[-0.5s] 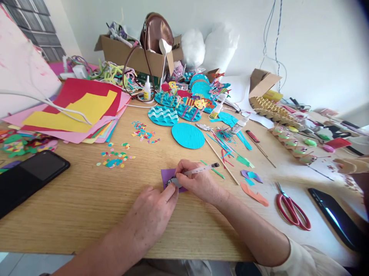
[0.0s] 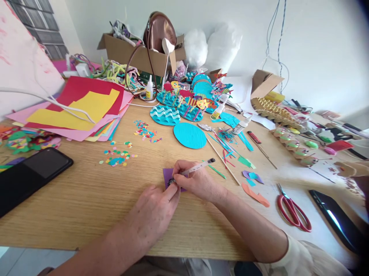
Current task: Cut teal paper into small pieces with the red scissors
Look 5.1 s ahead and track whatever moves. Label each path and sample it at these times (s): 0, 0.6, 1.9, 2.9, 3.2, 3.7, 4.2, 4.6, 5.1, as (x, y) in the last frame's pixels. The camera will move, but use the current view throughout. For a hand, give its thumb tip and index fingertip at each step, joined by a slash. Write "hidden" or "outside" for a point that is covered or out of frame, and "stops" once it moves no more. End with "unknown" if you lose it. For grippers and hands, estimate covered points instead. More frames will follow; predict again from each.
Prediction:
white pen with black end: (197, 168) (194, 168) (217, 178) (200, 194) (199, 194) (200, 195) (199, 194) (199, 194) (223, 199)
left hand: (167, 198)/(177, 191) (167, 198)/(177, 190) (175, 179)/(180, 188) (172, 178)/(175, 187) (172, 178)/(177, 186) (171, 178)/(179, 185) (170, 178)/(178, 185) (169, 177)/(180, 184) (173, 176)/(179, 184)
right hand: (177, 178)/(175, 181) (175, 180)/(174, 183) (195, 173)/(193, 175) (177, 188)/(173, 190) (176, 188)/(172, 190) (177, 189)/(173, 191) (176, 189)/(172, 190) (177, 189)/(173, 190) (200, 180)/(192, 178)

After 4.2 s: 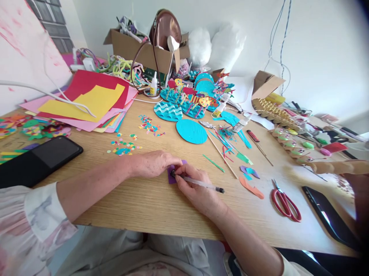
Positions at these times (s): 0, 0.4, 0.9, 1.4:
white pen with black end: (199, 182) (200, 183) (221, 187) (200, 181)
left hand: (173, 168)/(180, 175) (172, 167)/(182, 174) (176, 166)/(181, 174) (179, 178)/(181, 174)
right hand: (179, 178)/(174, 179) (179, 178)/(176, 179) (201, 170)/(194, 168) (191, 176)/(184, 167)

